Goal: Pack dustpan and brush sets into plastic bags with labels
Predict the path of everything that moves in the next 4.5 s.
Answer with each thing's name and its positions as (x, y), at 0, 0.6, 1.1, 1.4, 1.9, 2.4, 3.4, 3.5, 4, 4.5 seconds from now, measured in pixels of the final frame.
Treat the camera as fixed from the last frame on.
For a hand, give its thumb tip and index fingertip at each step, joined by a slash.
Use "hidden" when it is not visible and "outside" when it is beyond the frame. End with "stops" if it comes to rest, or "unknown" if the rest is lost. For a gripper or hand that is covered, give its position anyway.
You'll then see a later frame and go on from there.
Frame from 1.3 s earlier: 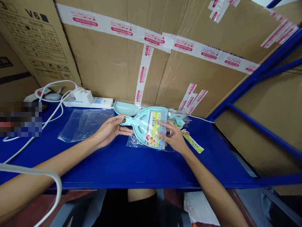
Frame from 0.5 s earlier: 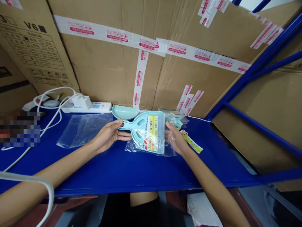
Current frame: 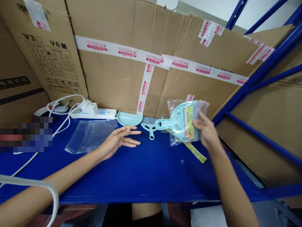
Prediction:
bagged mint dustpan and brush set: (184, 122) (178, 120) (174, 122) stops
mint dustpan: (129, 119) (129, 119) (129, 119) (129, 119) (130, 119) (136, 124) (139, 149) (138, 142) (140, 147) (144, 154)
mint hand brush: (150, 125) (150, 125) (150, 125) (150, 125) (151, 124) (168, 121) (176, 137) (178, 141) (167, 142) (159, 140)
left hand: (133, 129)/(137, 128) (136, 134)/(138, 133) (136, 135)/(137, 135) (130, 132)/(132, 134) (128, 133)/(128, 135) (129, 134)/(123, 137) (121, 139)/(125, 134) (121, 137)/(125, 131) (123, 142)/(128, 135) (126, 146)/(132, 141)
right hand: (190, 119)/(192, 109) (177, 115)/(173, 115) (178, 128)/(177, 125) (181, 130)/(178, 128) (152, 141)/(146, 141) (186, 123)/(183, 121) (185, 131)/(186, 127) (182, 133)/(182, 128) (169, 132)/(168, 135) (173, 124)/(170, 130)

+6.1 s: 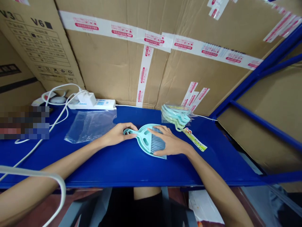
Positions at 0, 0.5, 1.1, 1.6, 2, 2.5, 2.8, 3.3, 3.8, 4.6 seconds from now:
mint dustpan: (151, 140) (149, 142) (149, 142) (150, 139) (149, 138) (149, 138) (148, 138) (147, 135) (146, 136) (145, 133)
mint hand brush: (151, 142) (147, 142) (146, 140) (148, 138) (146, 138) (147, 138) (146, 138) (145, 135) (145, 135) (143, 133)
left hand: (137, 135)/(137, 133) (138, 132)/(137, 129) (137, 128)/(137, 128) (137, 128)/(137, 127) (137, 128)/(138, 128) (138, 132)/(139, 128) (138, 133)/(138, 129) (136, 132)/(136, 127) (136, 132)/(135, 128) (135, 129)/(133, 125)
right hand: (154, 155)/(147, 130) (149, 155)/(143, 129) (148, 151)/(144, 126) (152, 149)/(148, 124) (152, 148)/(147, 128) (153, 148)/(147, 130) (153, 149)/(146, 130) (154, 146)/(149, 127) (155, 144)/(150, 129) (192, 131)/(195, 128)

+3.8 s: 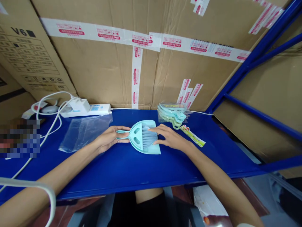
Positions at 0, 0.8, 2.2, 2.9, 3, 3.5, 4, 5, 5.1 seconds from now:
mint dustpan: (144, 137) (142, 135) (148, 144) (148, 146) (148, 146) (148, 147) (148, 146) (146, 148) (146, 147)
mint hand brush: (142, 137) (140, 135) (145, 146) (145, 149) (145, 149) (145, 149) (145, 149) (141, 148) (141, 148)
yellow-green paper label: (193, 136) (193, 136) (153, 141) (152, 144) stops
left hand: (133, 134)/(132, 130) (131, 131)/(129, 128) (134, 145)/(137, 141) (136, 140)/(137, 139) (136, 139)/(136, 139) (130, 141)/(137, 141) (131, 141)/(136, 142) (135, 136)/(138, 135) (134, 135)/(137, 134)
right hand: (153, 145)/(147, 129) (190, 128)/(192, 125) (157, 143)/(159, 141) (156, 146)/(151, 140) (156, 146)/(151, 140) (159, 134)/(157, 132) (157, 151)/(150, 141) (155, 131)/(150, 135) (154, 131)/(150, 134)

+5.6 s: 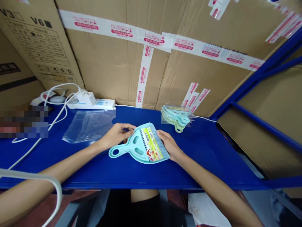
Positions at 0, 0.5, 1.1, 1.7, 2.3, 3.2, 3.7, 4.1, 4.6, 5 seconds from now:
mint dustpan: (147, 144) (159, 130) (163, 127) (162, 128) (159, 131) (152, 139) (151, 139) (156, 131) (154, 133) (152, 129)
mint hand brush: (142, 144) (156, 128) (160, 126) (159, 127) (155, 130) (147, 139) (144, 140) (152, 130) (151, 133) (149, 128)
yellow-green paper label: (151, 144) (164, 130) (168, 127) (167, 128) (163, 131) (154, 140) (152, 141) (160, 133) (160, 135) (157, 130)
clear plastic bag: (89, 126) (89, 125) (118, 136) (122, 131) (121, 130) (123, 136) (130, 134) (140, 126) (143, 133) (144, 130)
left hand: (137, 132)/(138, 132) (120, 125)/(116, 121) (124, 132)/(132, 136) (131, 135)/(133, 128) (128, 129)/(126, 133) (135, 134)/(132, 138) (143, 143)/(142, 146) (132, 124)/(129, 115) (137, 128)/(139, 125) (135, 128)/(137, 124)
right hand: (155, 130)/(153, 135) (169, 123)/(167, 124) (173, 120)/(171, 121) (173, 120)/(170, 120) (168, 123)/(166, 125) (162, 128)/(159, 130) (159, 129)/(156, 133) (168, 124)/(165, 128) (165, 124)/(162, 127) (160, 130)/(159, 119)

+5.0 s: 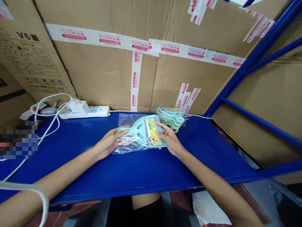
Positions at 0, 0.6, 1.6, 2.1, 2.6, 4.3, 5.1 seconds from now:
mint dustpan: (148, 131) (148, 130) (144, 131) (146, 132) (188, 99) (164, 111) (164, 111)
mint hand brush: (144, 131) (144, 130) (140, 130) (143, 132) (187, 102) (166, 112) (166, 112)
yellow-green paper label: (153, 132) (152, 129) (147, 130) (151, 132) (190, 95) (165, 107) (165, 107)
clear plastic bag: (138, 133) (140, 133) (147, 133) (150, 134) (188, 98) (165, 110) (165, 110)
left hand: (130, 132)/(132, 128) (126, 128)/(132, 129) (121, 124)/(129, 125) (124, 124)/(132, 125) (122, 121)/(134, 127) (123, 121)/(133, 134) (124, 121)/(133, 134)
right hand: (155, 132)/(154, 121) (160, 126)/(161, 118) (163, 126)/(161, 123) (155, 133)/(158, 124) (191, 90)/(185, 89) unknown

